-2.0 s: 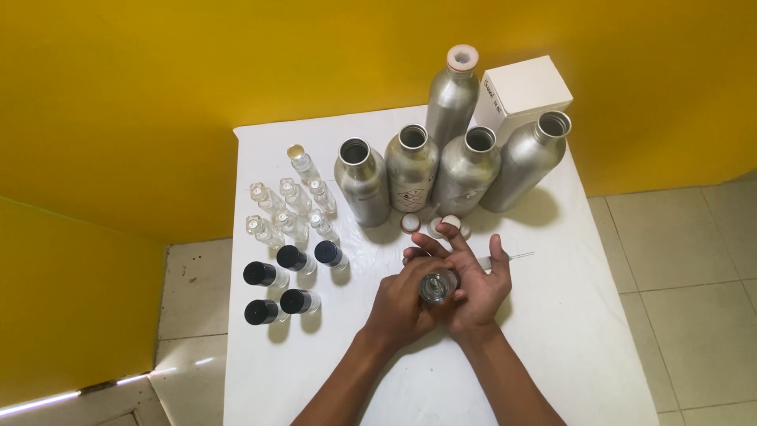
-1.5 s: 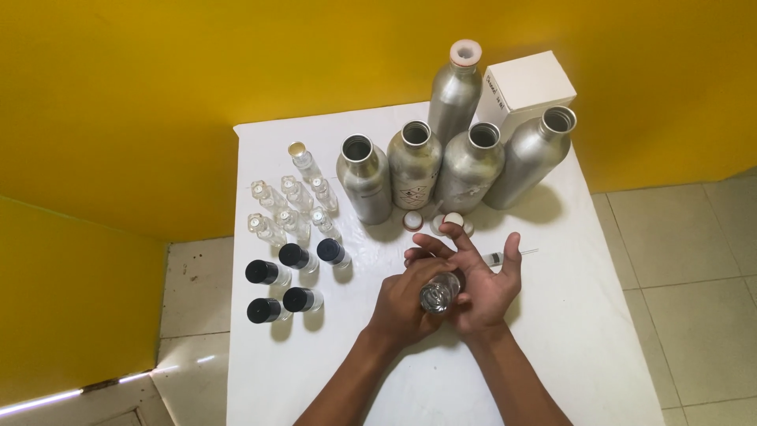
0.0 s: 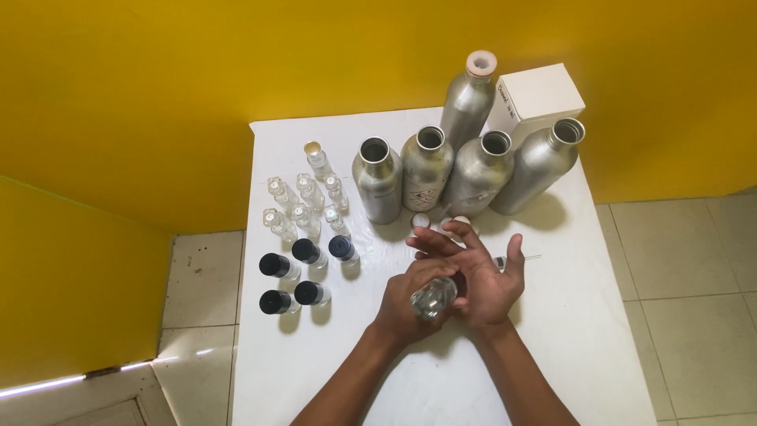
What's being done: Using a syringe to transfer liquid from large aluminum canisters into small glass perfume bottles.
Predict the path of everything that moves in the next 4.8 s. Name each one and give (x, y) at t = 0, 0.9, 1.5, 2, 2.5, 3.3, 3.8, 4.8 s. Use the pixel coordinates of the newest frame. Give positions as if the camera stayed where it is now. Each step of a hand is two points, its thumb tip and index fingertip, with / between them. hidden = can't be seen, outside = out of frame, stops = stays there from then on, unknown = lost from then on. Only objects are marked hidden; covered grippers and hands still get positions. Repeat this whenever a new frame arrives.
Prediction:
clear glass perfume bottle with black cap: (436, 295) (443, 300) (432, 309) (433, 304) (445, 294) (451, 288) (444, 292) (455, 283)
left hand: (466, 299)/(452, 268) (465, 299)/(456, 270) (465, 312)/(442, 282) (461, 303)/(445, 277) (463, 295)/(458, 269) (468, 292)/(461, 265) (470, 295)/(457, 268) (476, 288)/(464, 266)

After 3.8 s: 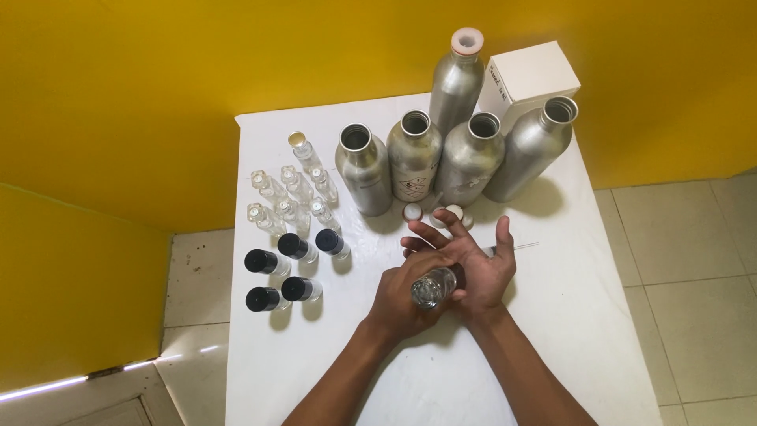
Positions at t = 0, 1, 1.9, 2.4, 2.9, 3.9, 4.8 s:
clear glass perfume bottle with black cap: (435, 286) (447, 277) (447, 276) (452, 261) (446, 269) (444, 290) (441, 296)
left hand: (462, 289)/(448, 261) (468, 281)/(456, 259) (457, 279)/(452, 257) (459, 279)/(440, 249) (452, 269)/(459, 239) (454, 289)/(454, 256) (452, 291)/(451, 262)
right hand: (513, 221)/(442, 211) (517, 223)/(443, 213) (522, 222)/(448, 212) (526, 221)/(455, 209) (505, 225)/(430, 217) (533, 222)/(456, 210) (528, 225)/(448, 212)

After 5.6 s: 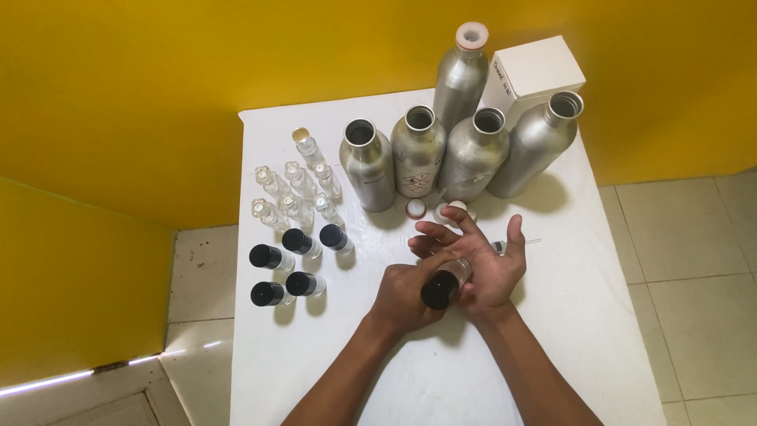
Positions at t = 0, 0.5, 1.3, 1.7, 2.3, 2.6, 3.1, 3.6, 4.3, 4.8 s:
clear glass perfume bottle with black cap: (446, 283) (451, 270) (440, 282) (440, 279) (456, 258) (409, 269) (343, 271) stops
clear glass perfume bottle: (310, 285) (310, 285) (310, 285) (310, 285) (310, 285) (311, 285) (314, 283) (316, 282) (413, 290) (413, 246)
black perfume bottle cap: (297, 283) (297, 283) (297, 283) (297, 283) (297, 283) (297, 283) (297, 283) (305, 280) (397, 258) (407, 220)
left hand: (461, 282)/(461, 251) (453, 280)/(458, 247) (464, 287)/(457, 252) (464, 282)/(458, 249) (464, 278)/(453, 243) (419, 283)/(395, 258) (352, 275)/(318, 268) (329, 300)/(292, 267) (374, 248)/(408, 243) (409, 216)/(415, 223)
right hand: (528, 222)/(451, 210) (526, 218)/(450, 207) (528, 217)/(454, 207) (529, 214)/(457, 207) (514, 212)/(451, 205) (495, 218)/(443, 209) (467, 248)/(442, 234) (458, 252)/(443, 244) (464, 239)/(446, 245) (461, 232)/(449, 246)

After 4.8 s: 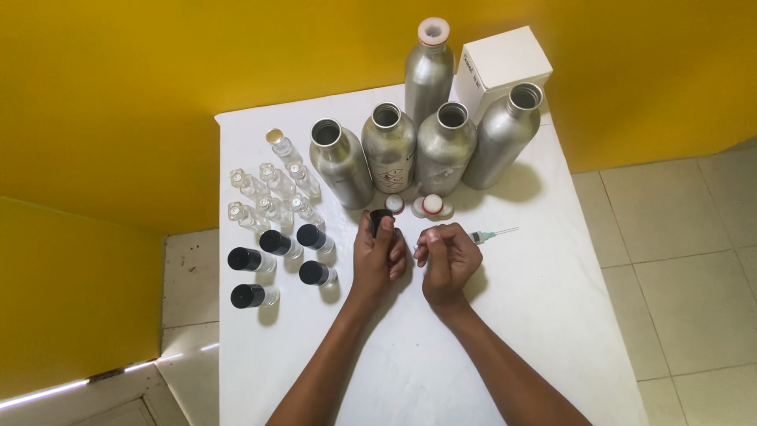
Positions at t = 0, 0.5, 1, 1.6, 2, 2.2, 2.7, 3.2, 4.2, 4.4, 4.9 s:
clear glass perfume bottle: (389, 246) (380, 242) (380, 250) (386, 249) (372, 257) (365, 257) (369, 258) (374, 258) (381, 261) stops
black perfume bottle cap: (381, 221) (379, 221) (375, 227) (402, 212) (420, 218) (401, 224) (398, 229) stops
left hand: (383, 217)/(391, 223) (397, 225)/(379, 204) (345, 231)/(378, 210) (361, 231)/(382, 212) (339, 245)/(362, 223) (333, 247)/(357, 230) (345, 238)/(366, 233) (354, 236)/(377, 237) (369, 237)/(390, 249) (367, 241)/(388, 251) (368, 244)/(387, 251)
right hand: (434, 231)/(424, 244) (433, 233)/(425, 248) (379, 258)/(387, 238) (391, 247)/(401, 213) (404, 224)/(427, 209) (386, 233)/(403, 210) (387, 235)/(407, 203) (386, 235)/(396, 215) (396, 238)/(393, 233) stops

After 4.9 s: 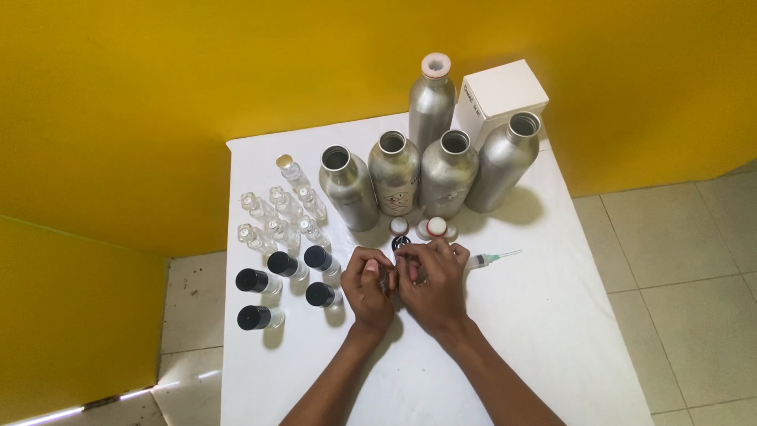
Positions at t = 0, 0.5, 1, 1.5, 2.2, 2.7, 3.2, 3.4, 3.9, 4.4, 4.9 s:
clear glass perfume bottle: (383, 280) (382, 279) (376, 277) (371, 275) (364, 253) (372, 249) (374, 255) (373, 255) (374, 258) (372, 254) (374, 251)
plastic syringe with needle: (474, 262) (474, 262) (474, 262) (473, 257) (461, 216) (520, 93) (417, 70) (392, 85) (377, 100) stops
left hand: (371, 259)/(390, 266) (372, 262)/(385, 263) (365, 262)/(382, 264) (365, 281)/(370, 249) (381, 251)/(364, 235) (390, 251)/(374, 226) (378, 258)/(372, 221) (376, 257)/(378, 225) (395, 250)/(366, 242) (392, 252)/(375, 233) (390, 249)/(382, 230)
right hand: (399, 257)/(396, 254) (406, 249)/(405, 248) (411, 268)/(412, 259) (421, 273)/(415, 264) (452, 219)/(441, 205) (560, 78)/(539, 34) (454, 49)/(424, 22) (423, 55)/(396, 40) (389, 91)/(365, 85) (386, 94)/(372, 62) (385, 97)/(371, 59)

